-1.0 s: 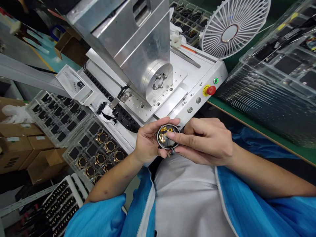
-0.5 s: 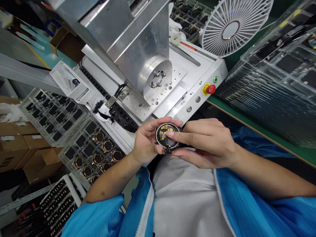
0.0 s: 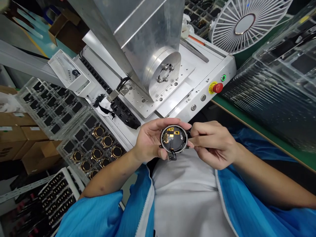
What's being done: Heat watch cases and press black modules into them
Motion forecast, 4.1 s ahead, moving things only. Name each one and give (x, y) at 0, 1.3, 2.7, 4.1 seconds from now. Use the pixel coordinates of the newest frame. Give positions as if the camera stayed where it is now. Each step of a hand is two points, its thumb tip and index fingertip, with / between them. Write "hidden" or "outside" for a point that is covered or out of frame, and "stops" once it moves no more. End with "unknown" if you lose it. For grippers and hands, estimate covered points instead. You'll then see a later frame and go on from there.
watch case with black module: (174, 139) (172, 143) (170, 122) (172, 124)
left hand: (167, 156)/(179, 121) (166, 161)/(175, 126) (167, 126)/(173, 111) (182, 134)/(169, 107)
right hand: (196, 144)/(188, 152) (187, 139)/(187, 137) (198, 118)/(198, 121) (178, 123)/(180, 130)

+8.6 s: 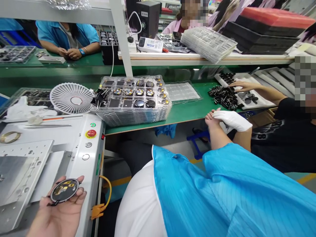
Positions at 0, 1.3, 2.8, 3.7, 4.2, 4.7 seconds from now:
watch case with black module: (65, 190) (136, 144) (138, 145) (139, 144) (135, 148) (137, 148)
black binder clip: hidden hidden hidden (205, 103) (190, 107) (176, 111)
left hand: (52, 189)/(63, 182) (129, 142)/(134, 137) (139, 147)/(135, 142) (141, 142)/(136, 142) (135, 146)/(133, 145) (138, 146)/(135, 146)
right hand: (214, 102)/(210, 102) (141, 150)/(131, 152) (139, 146)/(138, 145) (202, 101)/(205, 103) unknown

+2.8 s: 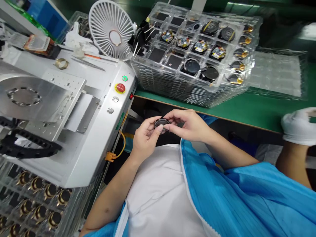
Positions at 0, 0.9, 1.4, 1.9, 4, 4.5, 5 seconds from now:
watch case with black module: (162, 124) (164, 124) (158, 128) (159, 129) (154, 124) (152, 129) (161, 134)
black binder clip: hidden (312, 107) (267, 102) (233, 98) (162, 126) (157, 137) (153, 136)
black binder clip: hidden hidden hidden hidden outside outside (266, 98)
left hand: (162, 127)/(160, 118) (167, 124)/(161, 120) (159, 127)/(157, 122) (162, 128)/(158, 123) (160, 125)/(155, 124) (158, 126)/(157, 127) (167, 137)/(163, 133)
right hand: (163, 127)/(162, 125) (307, 101)/(310, 107) unknown

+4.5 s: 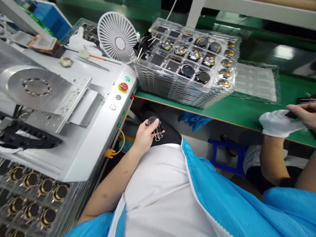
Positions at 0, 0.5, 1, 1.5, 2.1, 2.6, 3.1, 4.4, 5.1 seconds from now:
watch case with black module: (154, 123) (161, 128) (151, 131) (149, 130) (147, 130) (147, 127) (147, 128) (147, 140) (149, 142)
black binder clip: (157, 130) (154, 130) (143, 134) (142, 133) (140, 134) (141, 130) (141, 130) (140, 144) (143, 146)
black binder clip: (292, 115) (248, 96) (157, 124) (153, 127) (151, 127) (153, 124) (154, 124) (157, 134) (159, 136)
left hand: (160, 119)/(157, 122) (167, 130)/(163, 128) (153, 130)/(154, 126) (151, 130)/(152, 126) (149, 131)/(150, 126) (144, 133)/(142, 124) (144, 132)/(142, 125) (138, 149)/(139, 153) (139, 153)/(141, 158)
right hand: (277, 104)/(292, 113) (225, 104)/(241, 93) (160, 126)/(162, 119) (154, 125)/(164, 113) (153, 125)/(161, 116) (157, 122)/(162, 113) (157, 125)/(163, 111) (162, 131)/(162, 138) (164, 134)/(162, 140)

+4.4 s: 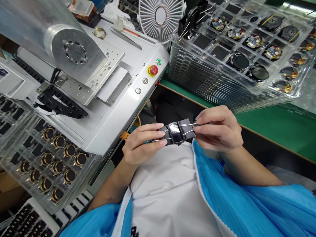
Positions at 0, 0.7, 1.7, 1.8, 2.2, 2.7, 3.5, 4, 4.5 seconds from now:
watch case with black module: (175, 132) (177, 136) (175, 137) (175, 137) (172, 134) (221, 80) (200, 37) (203, 32) (203, 32)
black binder clip: (164, 135) (167, 138) (165, 139) (165, 139) (162, 137) (208, 77) (195, 41) (200, 35) (200, 35)
black binder clip: (186, 129) (188, 132) (186, 134) (186, 134) (182, 129) (238, 81) (210, 27) (212, 23) (212, 23)
left hand: (162, 140)/(163, 144) (162, 144)/(165, 150) (160, 148)/(163, 152) (160, 148)/(163, 152) (160, 143)/(160, 145) (157, 128)/(157, 122) (156, 138)/(157, 135) stops
right hand: (192, 128)/(193, 135) (194, 131)/(193, 137) (188, 133)/(192, 140) (189, 132)/(191, 140) (185, 131)/(184, 133) (229, 88)/(236, 81) (209, 35)/(202, 24) (233, 64)/(234, 55) (251, 50)/(236, 55)

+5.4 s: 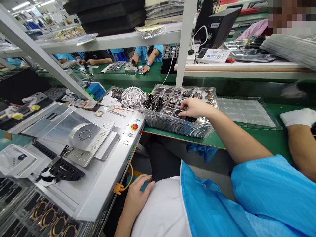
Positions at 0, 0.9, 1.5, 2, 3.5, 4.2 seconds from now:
empty watch case ring: (179, 113) (132, 166) (37, 211) outside outside outside
left hand: (151, 182)/(152, 179) (141, 175)/(125, 161) (69, 194)/(48, 187) outside outside outside
right hand: (179, 115)/(180, 111) (124, 167)/(133, 162) (47, 196)/(71, 200) outside (38, 171)/(49, 180) (124, 151)/(138, 160)

